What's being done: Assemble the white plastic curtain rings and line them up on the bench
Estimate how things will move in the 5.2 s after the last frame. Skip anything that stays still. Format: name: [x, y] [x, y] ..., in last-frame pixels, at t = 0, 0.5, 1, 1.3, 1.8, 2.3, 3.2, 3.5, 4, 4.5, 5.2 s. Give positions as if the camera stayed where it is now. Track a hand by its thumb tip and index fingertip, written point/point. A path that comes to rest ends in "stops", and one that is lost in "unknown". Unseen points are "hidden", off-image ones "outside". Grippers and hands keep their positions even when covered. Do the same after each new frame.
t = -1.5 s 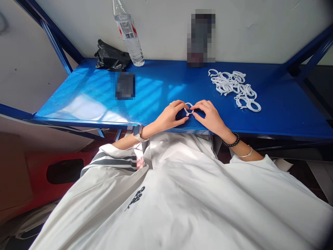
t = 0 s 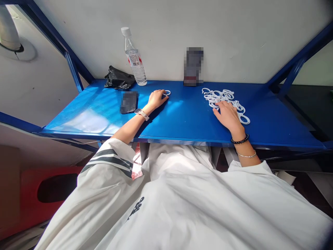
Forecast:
white plastic curtain ring: hidden [227, 105] [187, 124] [187, 126] stops
left hand: [168, 97]/[167, 94] [172, 99]/[173, 94] [182, 127]/[185, 126] [184, 131]/[184, 130] [183, 130]/[184, 131] [184, 130]/[183, 130] stops
right hand: [213, 108]/[212, 104] [221, 101]/[216, 102] [188, 127]/[185, 125] [186, 130]/[187, 130] [187, 129]/[187, 131] [187, 130]/[186, 131] [186, 131]/[186, 131] [186, 131]/[187, 131] [187, 129]/[187, 130] stops

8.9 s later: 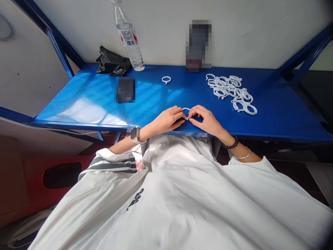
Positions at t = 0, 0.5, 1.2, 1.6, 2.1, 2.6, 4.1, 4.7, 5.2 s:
left hand: [184, 121]/[184, 120] [185, 119]/[180, 118] [183, 117]/[182, 116] [183, 117]/[181, 117] [182, 116]/[182, 117] [183, 117]/[182, 117] [183, 119]/[187, 115] [185, 120]/[183, 110] [184, 120]/[184, 112]
right hand: [190, 118]/[189, 120] [188, 120]/[184, 122] [188, 121]/[184, 111] [187, 121]/[183, 112] [185, 123]/[187, 116] [184, 124]/[185, 117] [186, 121]/[187, 114] stops

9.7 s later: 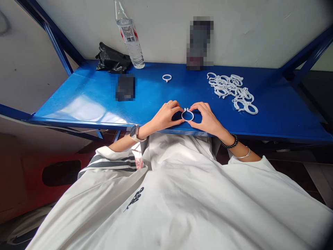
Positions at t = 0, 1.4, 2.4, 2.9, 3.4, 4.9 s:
right hand: [189, 120]/[189, 113] [185, 120]/[186, 114] [185, 121]/[185, 113] [185, 121]/[186, 113] [186, 122]/[185, 112] [184, 126]/[182, 113]

